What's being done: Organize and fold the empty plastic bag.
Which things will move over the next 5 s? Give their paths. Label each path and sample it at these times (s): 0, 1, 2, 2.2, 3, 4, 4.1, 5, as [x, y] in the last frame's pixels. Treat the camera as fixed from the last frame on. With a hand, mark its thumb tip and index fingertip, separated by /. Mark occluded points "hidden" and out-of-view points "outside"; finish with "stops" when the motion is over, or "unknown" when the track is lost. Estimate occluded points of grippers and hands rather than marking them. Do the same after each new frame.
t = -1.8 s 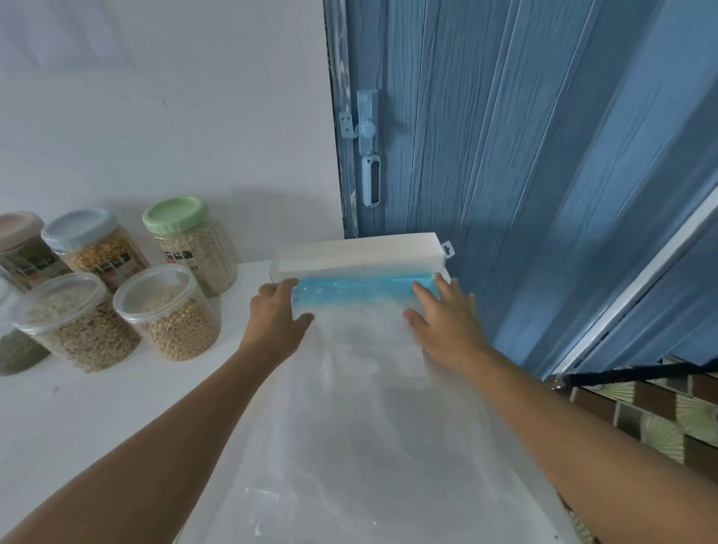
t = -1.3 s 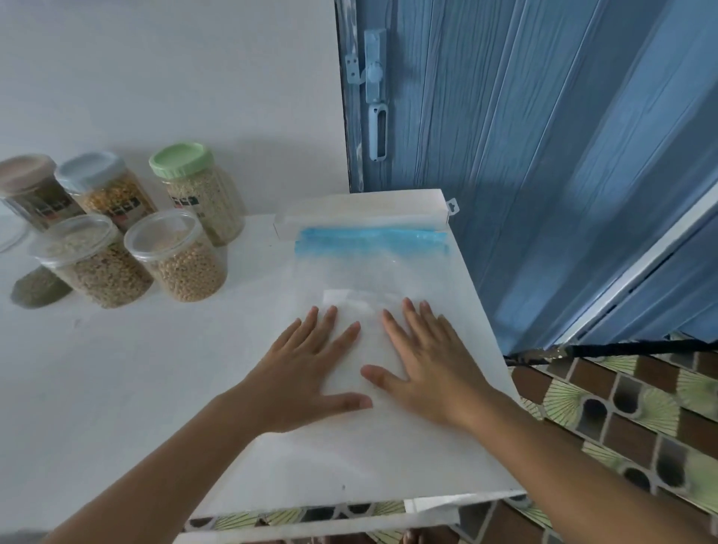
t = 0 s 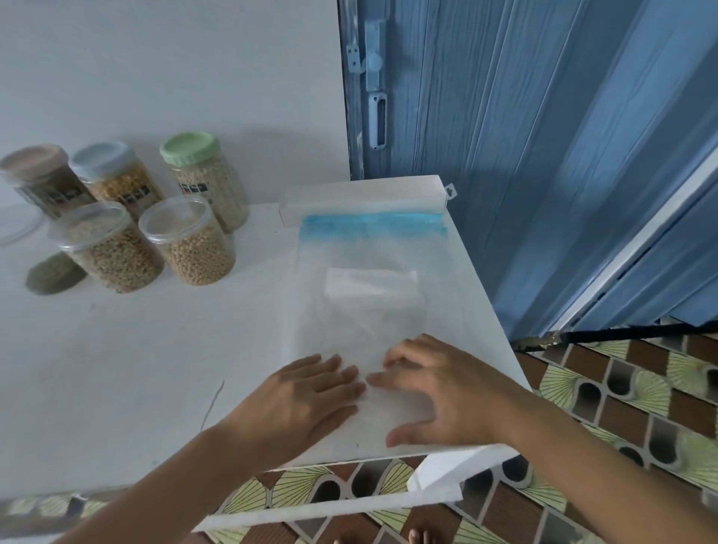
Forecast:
clear plastic bag with blue zip strip: [372, 308] [367, 293] [358, 275] [362, 272] [363, 271] [363, 273] [364, 272] [354, 285]
left hand: [353, 407]/[362, 384] [333, 352]/[352, 323] [335, 306]/[336, 273] [355, 294]/[355, 255] [347, 289]/[345, 257] [356, 314]/[354, 270] [358, 319]/[354, 263] [322, 286]/[331, 282]
right hand: [385, 433]/[367, 370] [406, 365]/[370, 302] [385, 302]/[374, 275] [389, 295]/[375, 275] [379, 303]/[380, 270] [377, 332]/[367, 293] [377, 336]/[366, 290] [387, 296]/[390, 295]

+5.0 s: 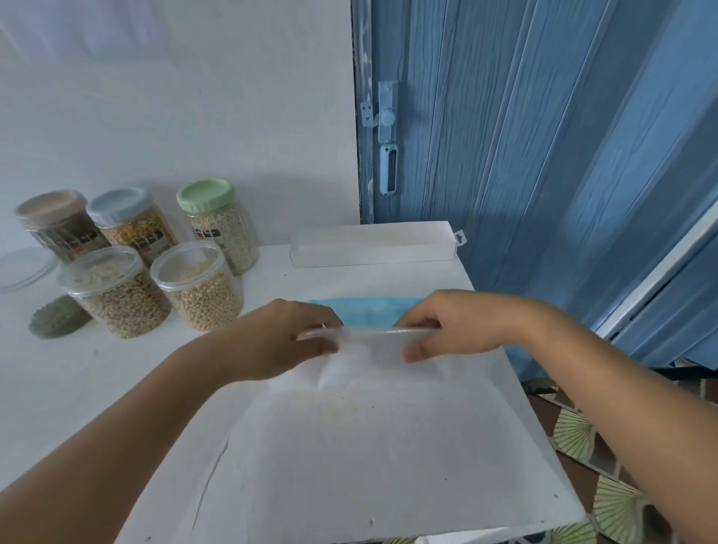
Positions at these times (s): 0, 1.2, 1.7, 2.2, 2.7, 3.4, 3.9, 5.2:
clear plastic bag with blue zip strip: [368, 340] [376, 330] [375, 334] [379, 336] [379, 334] [373, 329] [375, 323] [372, 320]
left hand: [334, 340]/[344, 336] [372, 340]/[371, 303] [372, 339]/[371, 299] [372, 339]/[370, 301] [350, 371]/[359, 345] [349, 330]/[344, 339] [353, 308]/[346, 314] [359, 320]/[366, 291]
right hand: [402, 353]/[405, 350] [382, 329]/[384, 298] [381, 329]/[386, 294] [385, 341]/[394, 302] [385, 343]/[395, 300] [395, 339]/[382, 328] [394, 311]/[400, 302] [380, 314]/[382, 287]

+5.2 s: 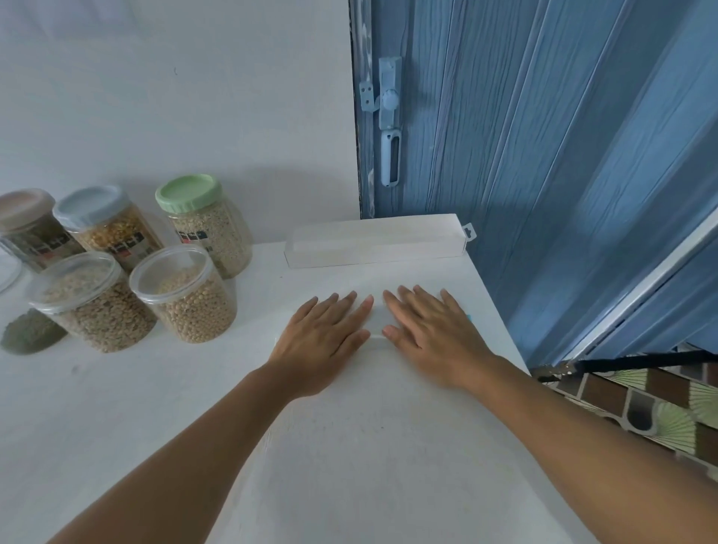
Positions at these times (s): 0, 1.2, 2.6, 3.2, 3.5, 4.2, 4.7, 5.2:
clear plastic bag with blue zip strip: [377, 328] [365, 328] [366, 225] [362, 244] [362, 247] [372, 251] [368, 250] [364, 250]
left hand: [363, 328]/[370, 295] [341, 358]/[346, 305] [343, 233]/[335, 203] [335, 243]/[333, 231] [331, 233]/[334, 241] [345, 249]/[341, 252] [345, 272]/[344, 245] [330, 268]/[327, 243]
right hand: [387, 322]/[387, 290] [399, 344]/[381, 283] [397, 219]/[389, 196] [392, 255]/[389, 229] [391, 253]/[388, 240] [402, 247]/[395, 253] [389, 271]/[398, 238] [397, 263]/[391, 240]

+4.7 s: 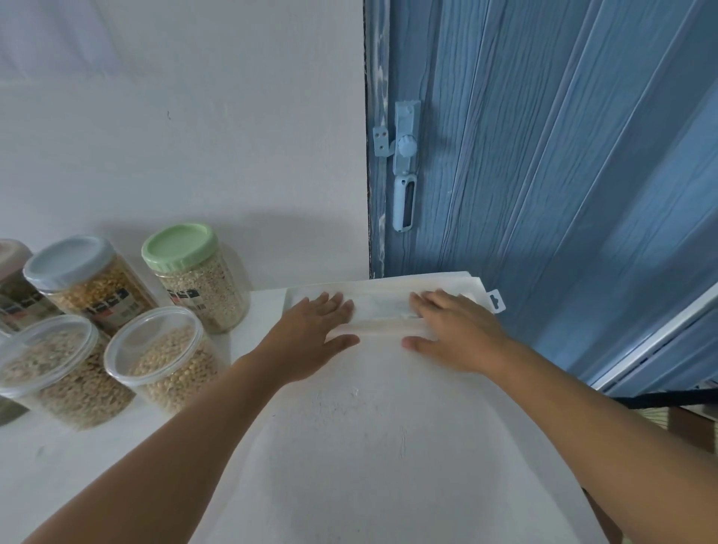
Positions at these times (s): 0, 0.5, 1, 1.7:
left hand: [353, 333]/[352, 298] [336, 326]/[333, 295] [335, 324]/[334, 299] [333, 339]/[329, 300]
right hand: [404, 334]/[412, 292] [412, 321]/[404, 291] [411, 319]/[405, 293] [410, 317]/[421, 304]

